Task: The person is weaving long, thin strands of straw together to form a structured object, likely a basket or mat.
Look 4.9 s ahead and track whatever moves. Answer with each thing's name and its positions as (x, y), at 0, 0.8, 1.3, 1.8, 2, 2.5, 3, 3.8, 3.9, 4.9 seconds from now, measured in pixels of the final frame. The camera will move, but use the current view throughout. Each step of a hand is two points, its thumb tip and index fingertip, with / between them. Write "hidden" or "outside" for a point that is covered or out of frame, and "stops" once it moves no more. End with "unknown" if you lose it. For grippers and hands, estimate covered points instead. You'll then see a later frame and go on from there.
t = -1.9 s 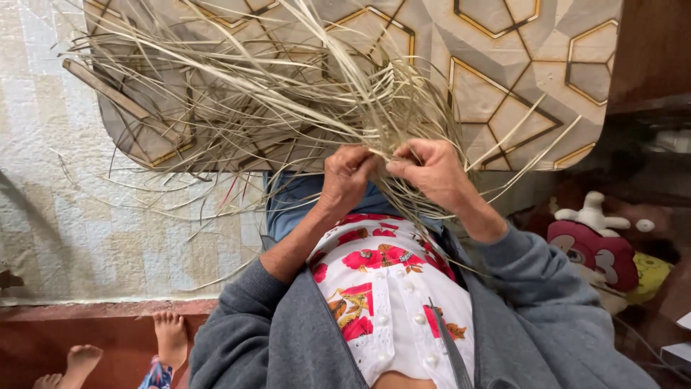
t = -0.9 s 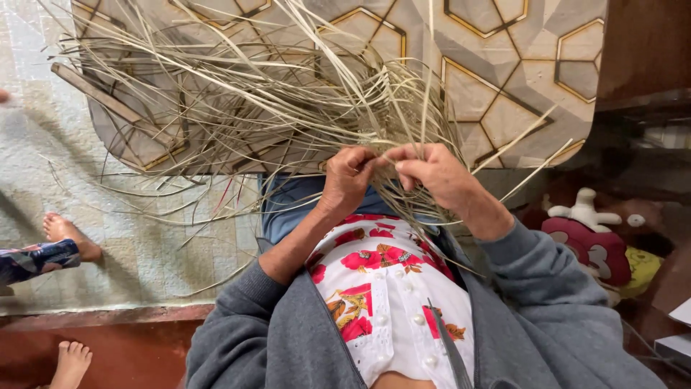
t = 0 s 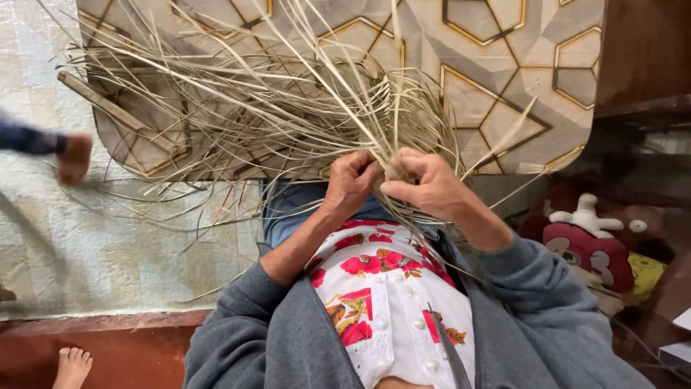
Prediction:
left hand: (379, 163)/(381, 170) (376, 163)/(374, 174) (380, 170)/(373, 174) (377, 160)/(377, 171) (379, 154)/(368, 175) (381, 157)/(377, 161) (385, 167)/(379, 168) (380, 162)/(374, 171) (379, 163)/(375, 158) (348, 119)/(286, 73)
right hand: (382, 192)/(390, 188) (382, 177)/(394, 177) (393, 155)/(388, 144) (385, 172)/(388, 166) (386, 183)/(390, 178) (391, 172)/(408, 169) (394, 184)/(397, 181) (403, 170)/(419, 147) (374, 198)/(377, 164) (384, 186)/(394, 190)

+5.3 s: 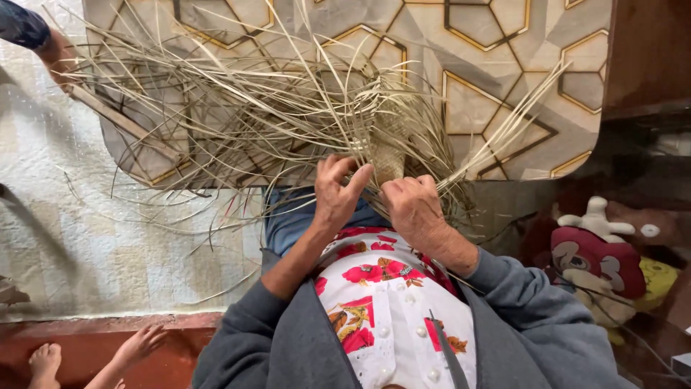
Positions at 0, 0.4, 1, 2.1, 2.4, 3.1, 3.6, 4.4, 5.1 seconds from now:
left hand: (374, 168)/(364, 169) (371, 159)/(367, 157) (366, 154)/(368, 150) (369, 142)/(363, 163) (370, 144)/(365, 168) (372, 162)/(363, 157) (358, 172)/(361, 169) (362, 168)/(365, 167) (367, 169)/(368, 172)
right hand: (378, 193)/(387, 197) (377, 192)/(381, 192) (376, 147)/(366, 149) (314, 223)/(314, 225) (295, 292)/(270, 297) (374, 180)/(387, 178) (375, 185)/(384, 174) (361, 154)/(364, 154) (373, 182)/(378, 176)

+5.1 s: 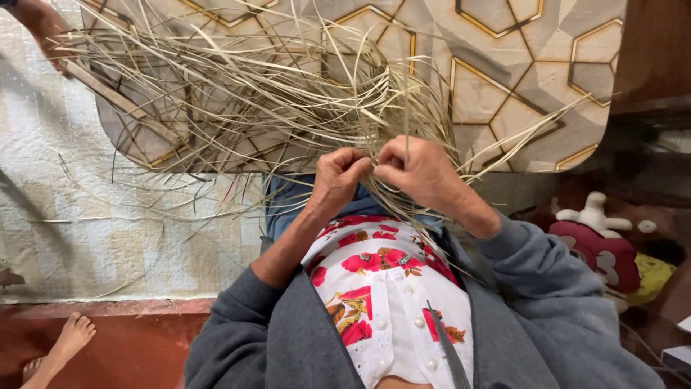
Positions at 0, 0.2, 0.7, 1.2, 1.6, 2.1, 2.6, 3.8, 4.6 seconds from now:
left hand: (370, 161)/(371, 164) (369, 160)/(372, 161) (379, 164)/(376, 164) (373, 159)/(375, 157) (375, 158)/(375, 164) (381, 161)/(378, 166) (380, 160)/(379, 166) (383, 160)/(377, 169) (383, 155)/(385, 155)
right hand: (377, 174)/(381, 169) (381, 173)/(387, 175) (398, 154)/(382, 145) (384, 181)/(386, 174) (385, 177)/(389, 171) (393, 174)/(393, 173) (389, 159)/(383, 151) (389, 177)/(394, 178) (392, 150)/(385, 140)

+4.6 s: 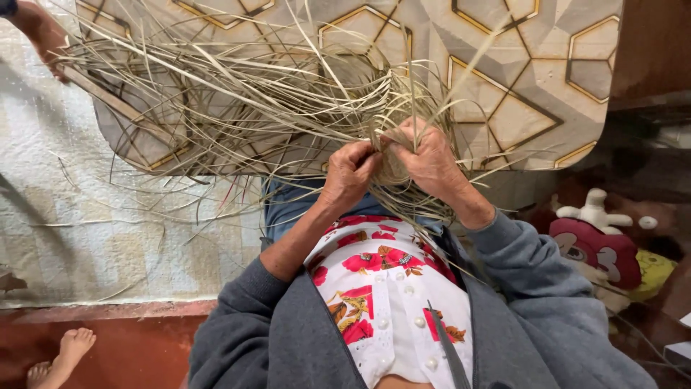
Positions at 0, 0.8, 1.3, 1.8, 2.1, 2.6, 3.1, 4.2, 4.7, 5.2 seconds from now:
left hand: (381, 154)/(383, 153) (384, 152)/(380, 158) (387, 153)/(383, 143) (325, 69)/(290, 42) (379, 157)/(367, 158) (389, 163)/(377, 152) (382, 151)/(376, 153) (397, 198)/(405, 182) (366, 173)/(367, 171) (363, 169)/(369, 168)
right hand: (390, 148)/(382, 138) (418, 203)/(448, 176) (397, 199)/(403, 198) (396, 201)/(397, 202) (392, 195)/(391, 197) (391, 158)/(387, 133) (384, 152)/(377, 151) (382, 173)/(402, 165) (382, 186)/(392, 171) (363, 163)/(361, 155)

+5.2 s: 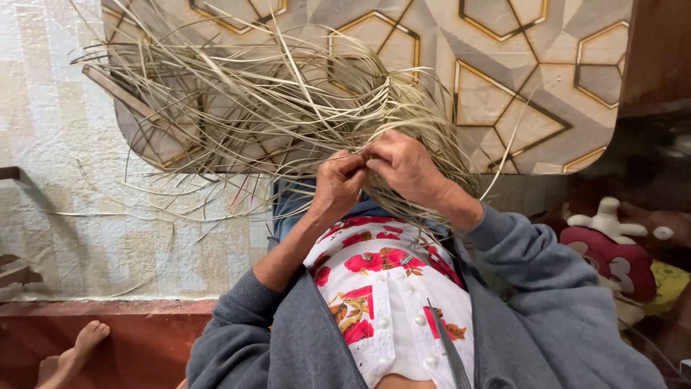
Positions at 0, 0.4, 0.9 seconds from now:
right hand: (365, 164)/(363, 156) (365, 153)/(371, 154) (370, 154)/(383, 162)

